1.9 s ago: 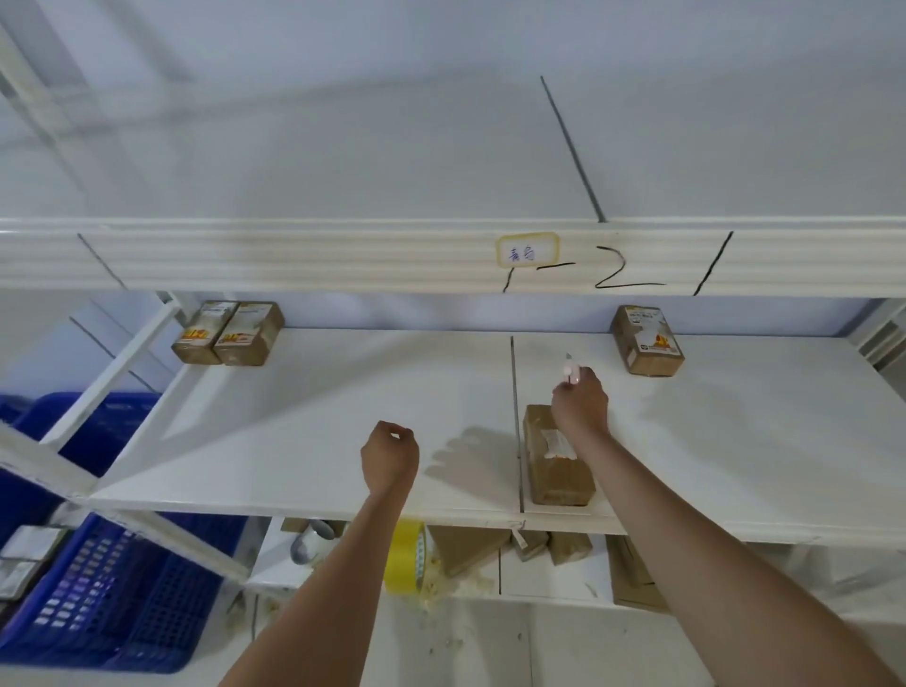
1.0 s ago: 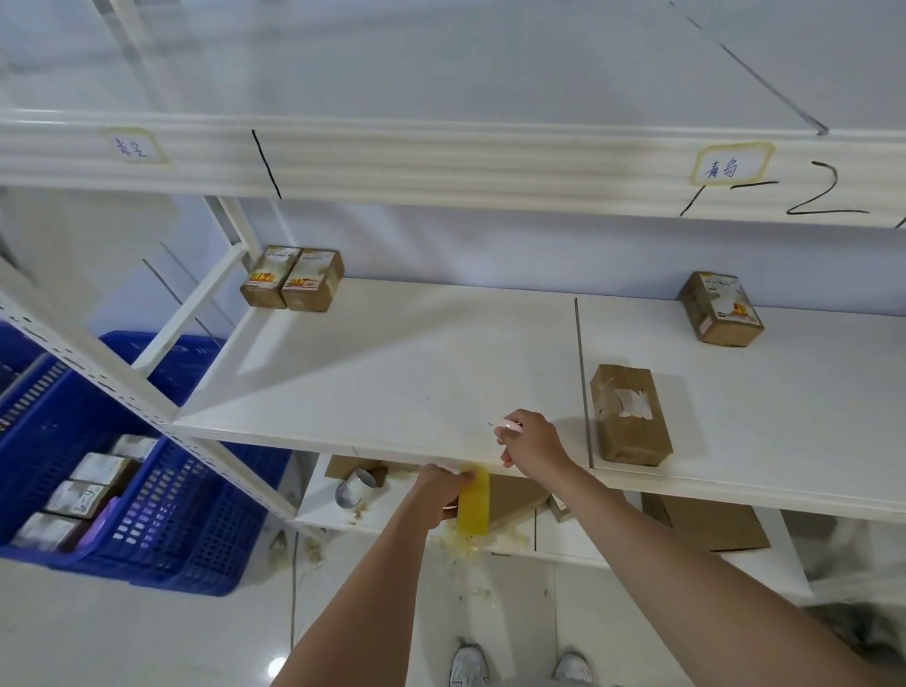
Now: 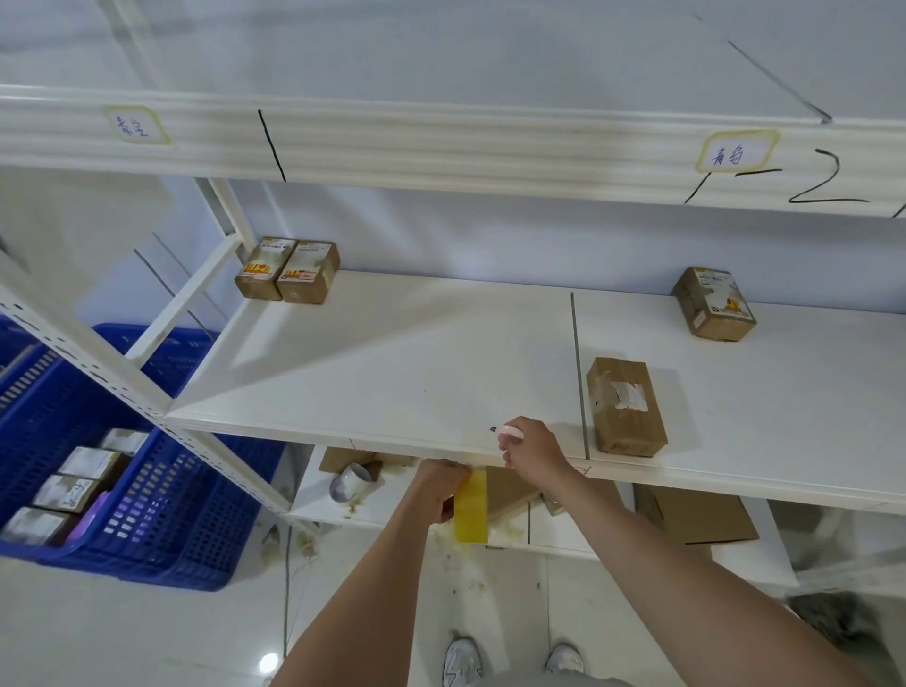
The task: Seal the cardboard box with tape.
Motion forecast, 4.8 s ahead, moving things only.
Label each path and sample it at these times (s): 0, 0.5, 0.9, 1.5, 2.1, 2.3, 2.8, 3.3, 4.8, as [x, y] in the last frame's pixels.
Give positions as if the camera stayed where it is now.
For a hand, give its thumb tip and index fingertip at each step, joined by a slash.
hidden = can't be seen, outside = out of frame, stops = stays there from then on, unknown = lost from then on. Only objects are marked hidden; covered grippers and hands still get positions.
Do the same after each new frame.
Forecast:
yellow tape roll: [470, 506] [472, 505] [471, 516] [474, 539] [465, 541] [464, 541] [462, 547] stops
small pink box cutter: [510, 432] [517, 429] [508, 427] [491, 443] [488, 449] [481, 455] [488, 453] [475, 477] [465, 487]
left hand: [470, 472]/[466, 473] [496, 482]/[479, 473] [491, 478]/[475, 486] [464, 501]/[458, 523] [475, 500]/[464, 525] [474, 501]/[461, 532] [476, 502]/[461, 527] [473, 498]/[473, 516] [474, 499]/[466, 518]
right hand: [507, 438]/[500, 437] [515, 436]/[505, 437] [508, 440]/[497, 439] [484, 446]/[483, 447] [484, 454]/[477, 455] [478, 459]/[470, 464] [485, 458]/[478, 458] [475, 482]/[471, 483] [473, 484]/[477, 498]

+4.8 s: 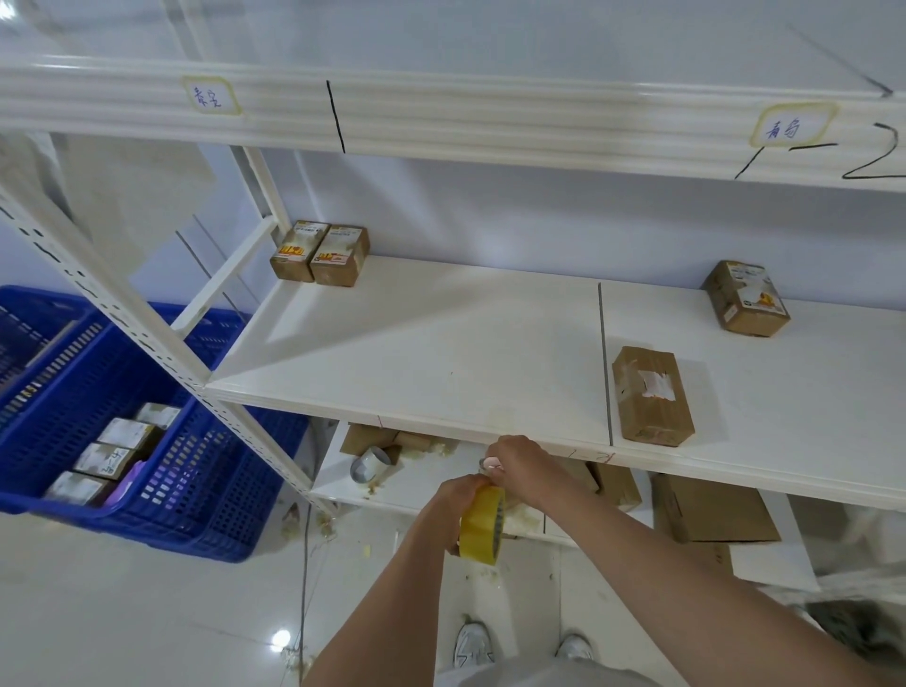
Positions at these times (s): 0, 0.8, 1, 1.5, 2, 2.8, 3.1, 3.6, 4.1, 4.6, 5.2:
yellow tape roll: [481, 524] [479, 489] [486, 471] [547, 413] [574, 418] [478, 420] [441, 441] [433, 475] stops
small pink box cutter: [491, 465] [548, 392] [610, 353] [723, 410] [721, 419] [719, 432] stops
left hand: [498, 478]/[489, 497] [489, 444]/[490, 452] [491, 427]/[497, 433] [545, 373]/[556, 376] [571, 378]/[581, 383] [491, 397]/[488, 386] [459, 415]/[457, 407] [450, 438]/[429, 458] [443, 418]/[421, 457] [446, 435]/[425, 455] [446, 436]/[422, 460]
right hand: [498, 464]/[502, 476] [540, 396]/[535, 400] [600, 354]/[594, 353] [719, 409]/[728, 435] [590, 360]/[587, 361] [488, 377]/[485, 381] [472, 397]/[467, 404] [470, 412]/[463, 426] [458, 414]/[450, 411] [460, 411]/[449, 409] [449, 406]/[443, 410]

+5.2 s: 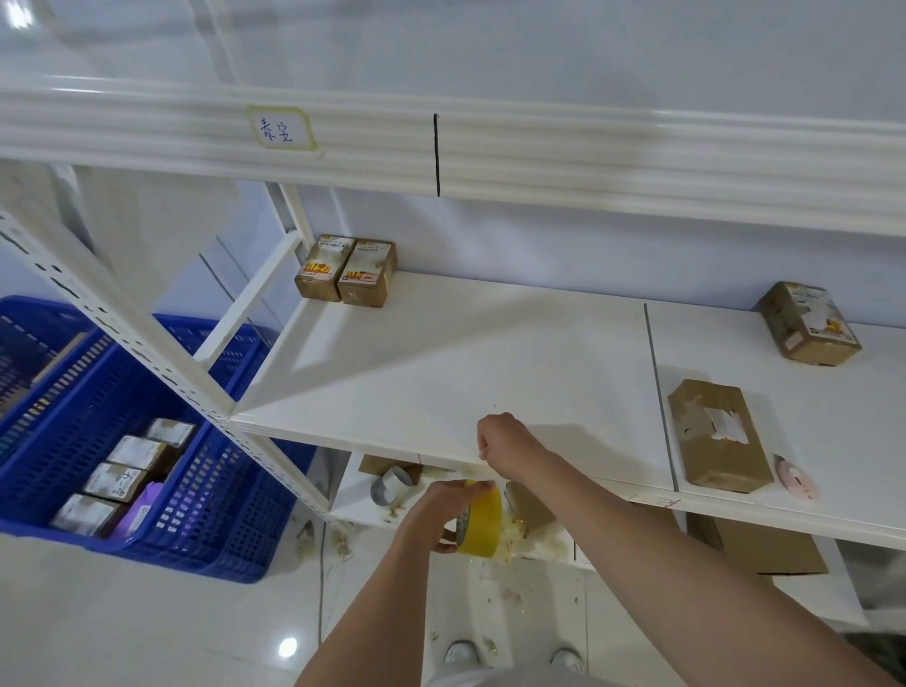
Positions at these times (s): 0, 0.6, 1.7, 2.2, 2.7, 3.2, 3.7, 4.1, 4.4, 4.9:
left hand: [494, 478]/[465, 501] [492, 474]/[460, 507] [489, 469]/[468, 474] [475, 464]/[461, 474] [538, 511]/[542, 505] [546, 501]/[551, 497] [542, 498]/[549, 504] [540, 492]/[547, 497] [548, 499]/[553, 500] [559, 497]/[566, 498]
right hand: [498, 446]/[489, 449] [492, 453]/[489, 451] [526, 428]/[531, 434] [563, 512]/[558, 507] [548, 502]/[546, 494] [546, 502]/[546, 497] [547, 497]/[548, 497] [551, 508]/[548, 503] [552, 499]/[548, 502] [549, 495]/[552, 493]

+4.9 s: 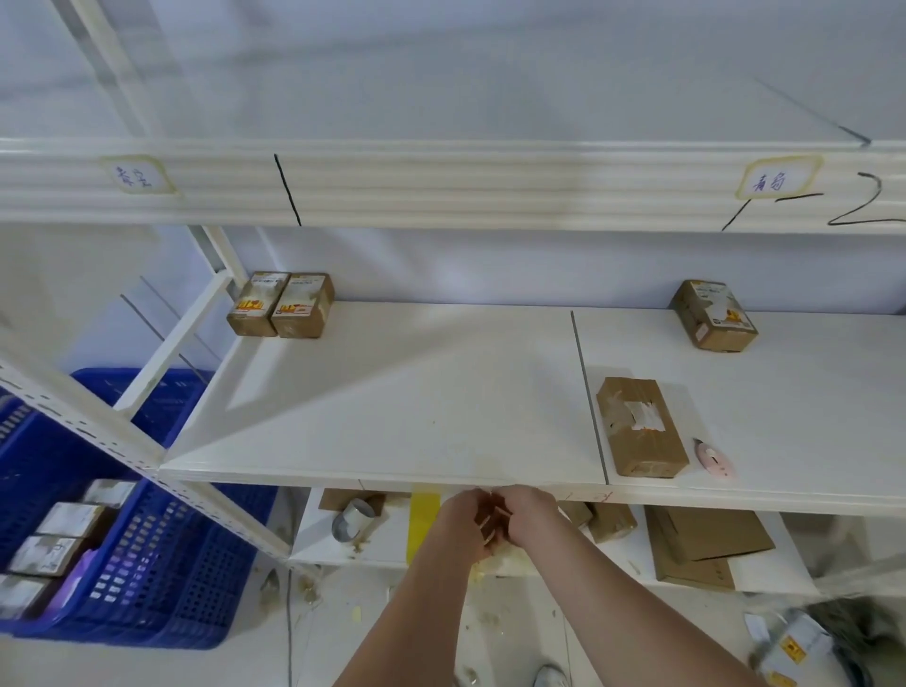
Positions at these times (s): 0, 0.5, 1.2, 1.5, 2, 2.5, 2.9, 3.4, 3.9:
strip of clear tape: [493, 510] [490, 507] [480, 486] [483, 449] [518, 431] [597, 418] [653, 394] [650, 409] [644, 415]
left hand: [495, 504]/[500, 503] [486, 500]/[496, 506] [476, 472]/[479, 494] [475, 444]/[494, 465] [507, 430]/[507, 431] [575, 414]/[573, 414] [631, 395]/[628, 396] [623, 411]/[615, 409] [619, 414]/[615, 414]
right hand: [490, 503]/[492, 501] [492, 503]/[501, 502] [499, 491]/[502, 487] [491, 429]/[497, 423] [527, 431]/[534, 424] [625, 425]/[621, 416] [690, 402]/[681, 390] [683, 406]/[681, 409] [679, 414]/[687, 412]

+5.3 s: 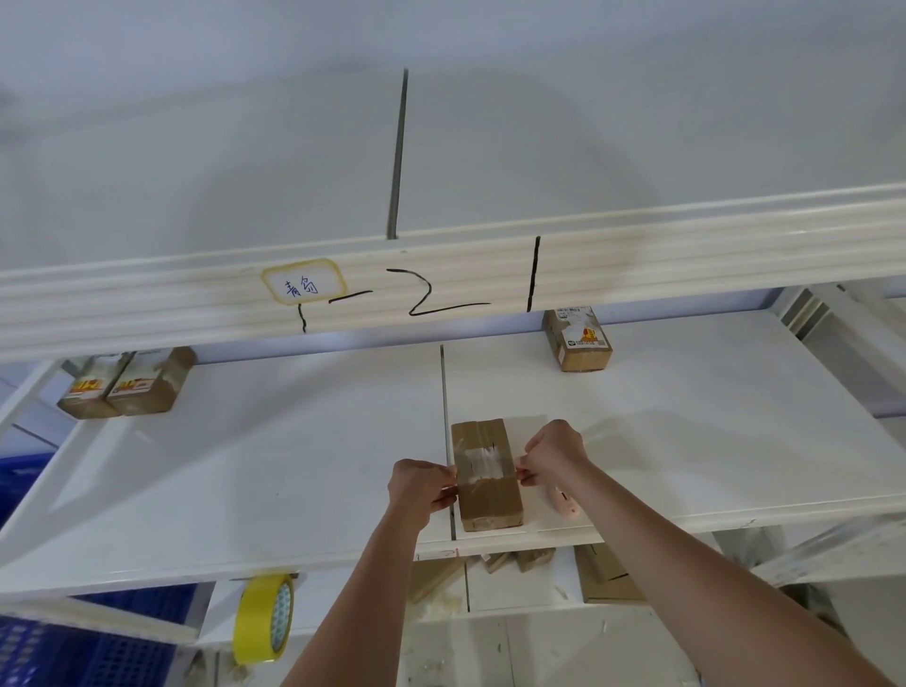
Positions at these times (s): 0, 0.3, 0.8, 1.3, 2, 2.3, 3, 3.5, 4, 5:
left hand: [459, 476]/[450, 477] [461, 477]/[453, 479] [462, 477]/[459, 483] [457, 465]/[455, 468] [485, 463]/[448, 467] [482, 462]/[450, 462] [481, 453]/[453, 451] [485, 474]/[457, 479] [470, 485]/[463, 484] [477, 456]/[447, 463]
right hand: [517, 465]/[524, 459] [526, 467]/[528, 461] [514, 470]/[521, 473] [528, 465]/[526, 463] [498, 458]/[515, 449] [509, 456]/[518, 449] [507, 454]/[517, 449] [496, 473]/[517, 457] [516, 474]/[526, 463] [497, 468]/[516, 461]

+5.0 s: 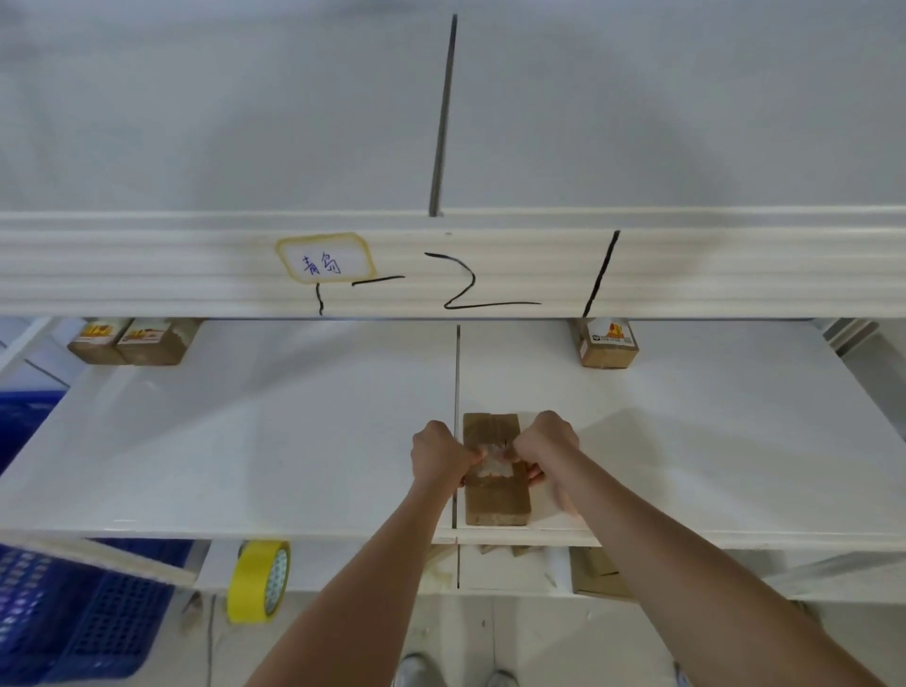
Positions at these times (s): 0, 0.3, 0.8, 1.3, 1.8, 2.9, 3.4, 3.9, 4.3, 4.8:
yellow tape roll: [258, 581] [258, 581] [258, 581] [258, 581] [258, 581] [244, 589] [236, 603] [236, 599] [206, 587] [284, 516]
left hand: [486, 446]/[455, 449] [483, 462]/[453, 454] [489, 464]/[457, 462] [492, 464]/[457, 458] [480, 455]/[454, 459] [254, 552]/[237, 580] [240, 557]/[218, 574] [236, 546]/[209, 563] [216, 530]/[205, 551] [306, 473]/[290, 492]
right hand: [506, 460]/[525, 455] [507, 466]/[526, 456] [496, 465]/[522, 449] [514, 461]/[528, 450] [510, 458]/[521, 448] [272, 577]/[274, 572] [285, 542]/[284, 543] [234, 535]/[269, 543] [232, 530]/[239, 529] [341, 466]/[340, 465]

